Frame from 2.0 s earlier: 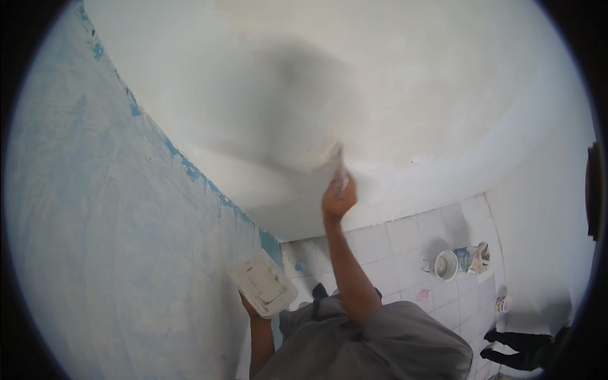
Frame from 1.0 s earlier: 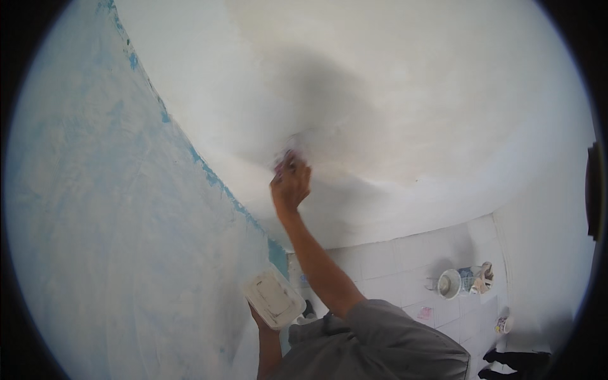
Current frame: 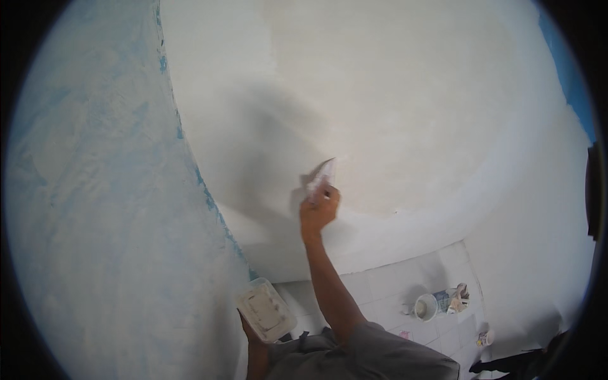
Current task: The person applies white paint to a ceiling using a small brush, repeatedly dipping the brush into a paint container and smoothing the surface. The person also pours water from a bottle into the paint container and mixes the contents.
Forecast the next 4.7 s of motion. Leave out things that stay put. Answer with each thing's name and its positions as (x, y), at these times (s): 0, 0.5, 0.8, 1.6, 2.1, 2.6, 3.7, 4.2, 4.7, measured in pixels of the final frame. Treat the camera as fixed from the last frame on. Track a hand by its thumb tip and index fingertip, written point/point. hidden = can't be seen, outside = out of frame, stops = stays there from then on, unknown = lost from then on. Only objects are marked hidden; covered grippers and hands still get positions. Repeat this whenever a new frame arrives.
pink plastic putty scraper: (322, 178) (353, 183) (288, 191) (353, 179) (337, 172) (339, 177) (341, 179) (336, 171) (345, 175)
right hand: (316, 193)/(324, 179) (341, 195)/(342, 190) (287, 204)/(289, 193) (343, 191)/(349, 183) (326, 186)/(335, 170) (330, 191)/(337, 177) (333, 191)/(335, 185) (330, 183)/(338, 166) (335, 188)/(344, 169)

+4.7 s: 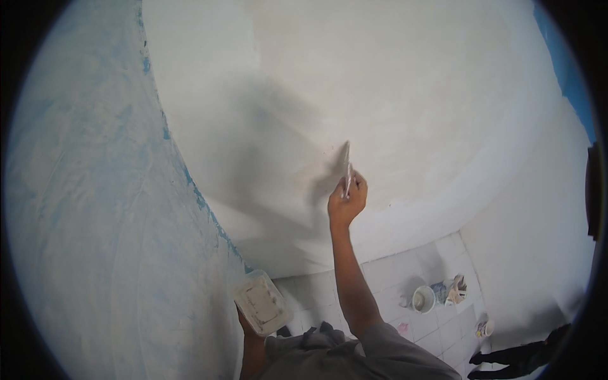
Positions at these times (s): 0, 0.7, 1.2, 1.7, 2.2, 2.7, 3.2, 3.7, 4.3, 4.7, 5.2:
pink plastic putty scraper: (348, 170) (316, 157) (371, 148) (303, 192) (333, 165) (344, 204) (327, 207) (336, 207) (303, 206) (284, 208) (337, 199)
rectangular plastic container of white compound: (261, 303) (263, 312) (264, 311) (259, 315) (264, 317) (262, 309) stops
left hand: (236, 299)/(256, 287) (232, 309)/(254, 294) (235, 307)/(255, 294) (232, 312)/(252, 297) (238, 316)/(256, 300) (237, 306)/(253, 294) (234, 305)/(251, 293) (232, 309)/(247, 295) (234, 309)/(248, 297) stops
right hand: (338, 183)/(347, 163) (307, 180)/(313, 157) (370, 163)/(374, 143) (311, 204)/(310, 189) (341, 185)/(340, 163) (338, 212)/(346, 203) (324, 214)/(329, 204) (334, 216)/(339, 208) (303, 213)/(308, 203) (283, 215)/(288, 205) (334, 207)/(339, 199)

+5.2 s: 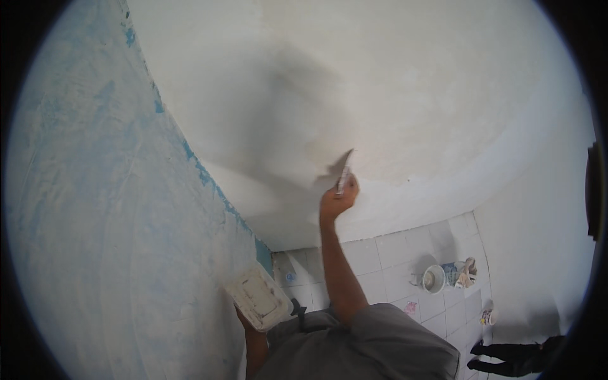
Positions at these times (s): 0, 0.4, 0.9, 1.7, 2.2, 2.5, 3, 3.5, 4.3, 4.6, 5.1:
pink plastic putty scraper: (345, 173) (303, 192) (318, 205) (362, 179) (336, 175) (302, 199) (311, 183) (304, 183) (301, 172) (316, 180) (354, 182)
rectangular plastic container of white compound: (258, 297) (249, 308) (251, 307) (250, 305) (250, 306) (255, 300) (253, 305) (249, 310) (247, 306) (250, 302) (246, 309)
left hand: (235, 298)/(249, 283) (227, 304)/(242, 291) (227, 306)/(242, 292) (224, 306)/(237, 291) (226, 307)/(239, 292) (227, 301)/(242, 288) (225, 301)/(240, 287) (222, 308)/(240, 292) (226, 303)/(238, 291) (222, 302)/(240, 287) (223, 310)/(234, 294)
right hand: (341, 181)/(347, 172) (304, 202)/(306, 189) (321, 217)/(324, 207) (357, 187)/(363, 180) (330, 190)/(341, 176) (309, 218)/(308, 202) (308, 192)/(313, 185) (305, 199)/(309, 180) (293, 182)/(300, 176) (312, 189)/(316, 183) (350, 185)/(352, 186)

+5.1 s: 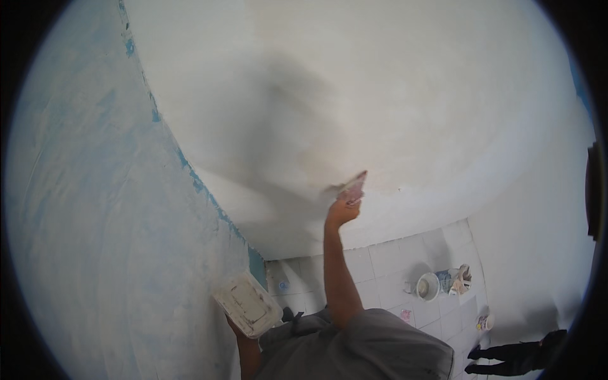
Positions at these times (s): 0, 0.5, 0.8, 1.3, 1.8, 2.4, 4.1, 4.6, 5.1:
pink plastic putty scraper: (352, 188) (288, 176) (299, 150) (346, 169) (272, 153) (330, 160) (264, 28) (272, 47) (303, 177)
rectangular plastic container of white compound: (248, 305) (252, 301) (251, 300) (261, 293) (250, 300) (254, 300) (257, 301) stops
left hand: (225, 306)/(236, 291) (227, 300)/(241, 286) (229, 298)/(243, 285) (236, 288)/(256, 274) (222, 299)/(242, 282) (226, 298)/(245, 282) (231, 298)/(252, 285) stops
right hand: (349, 191)/(350, 192) (288, 182)/(295, 173) (294, 169)/(303, 147) (340, 178)/(343, 175) (269, 162)/(278, 139) (320, 173)/(332, 152) (308, 36)/(279, 17) (315, 60)/(285, 34) (304, 191)/(298, 178)

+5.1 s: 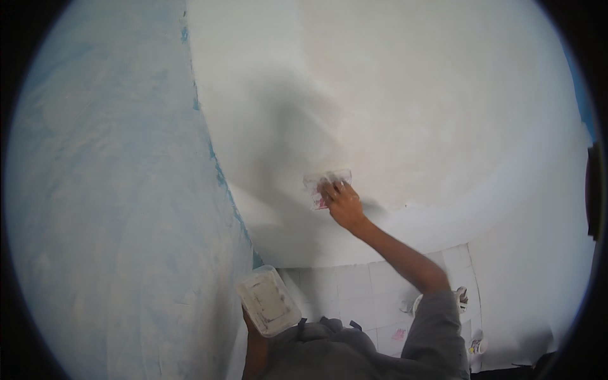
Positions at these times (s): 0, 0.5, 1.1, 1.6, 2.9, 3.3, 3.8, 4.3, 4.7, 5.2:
pink plastic putty scraper: (326, 186) (456, 49) (346, 181) (315, 203) (312, 200) (366, 198) (353, 191) (383, 201) (315, 206) (296, 206)
rectangular plastic container of white compound: (269, 301) (273, 300) (260, 287) (255, 299) (254, 296) (260, 295) (255, 299) (264, 292) hidden hidden
left hand: (241, 297)/(261, 284) (243, 294)/(266, 283) (239, 282)/(259, 274) (228, 295)/(247, 285) (225, 291)/(242, 280) (235, 290)/(253, 279) (229, 294)/(245, 282) (241, 286)/(262, 276) unknown
right hand: (325, 199)/(321, 186) (467, 71)/(462, 47) (350, 192)/(352, 179) (315, 216)/(319, 199) (311, 210)/(317, 199) (363, 206)/(370, 199) (345, 201)/(356, 192) (379, 206)/(385, 205) (316, 212)/(320, 204) (302, 211)/(303, 202)

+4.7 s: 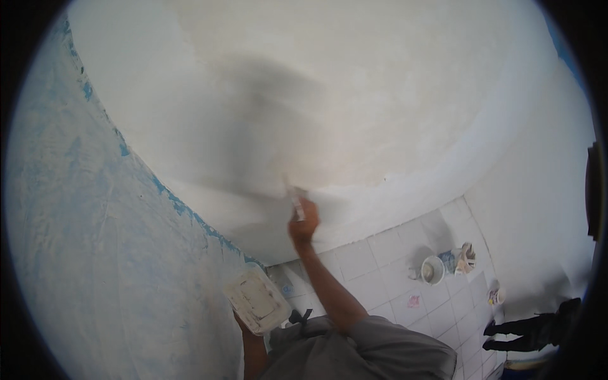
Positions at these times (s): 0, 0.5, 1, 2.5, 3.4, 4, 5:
pink plastic putty scraper: (295, 199) (275, 204) (299, 193) (363, 194) (306, 207) (325, 177) (274, 270)
rectangular plastic container of white compound: hidden hidden hidden hidden (251, 308) (268, 289) (276, 294)
right hand: (297, 205)/(298, 196) (282, 207)/(281, 198) (304, 203)/(305, 191) (357, 199)/(363, 195) (312, 212)/(314, 207) (325, 183)/(326, 174) (280, 275)/(282, 272)

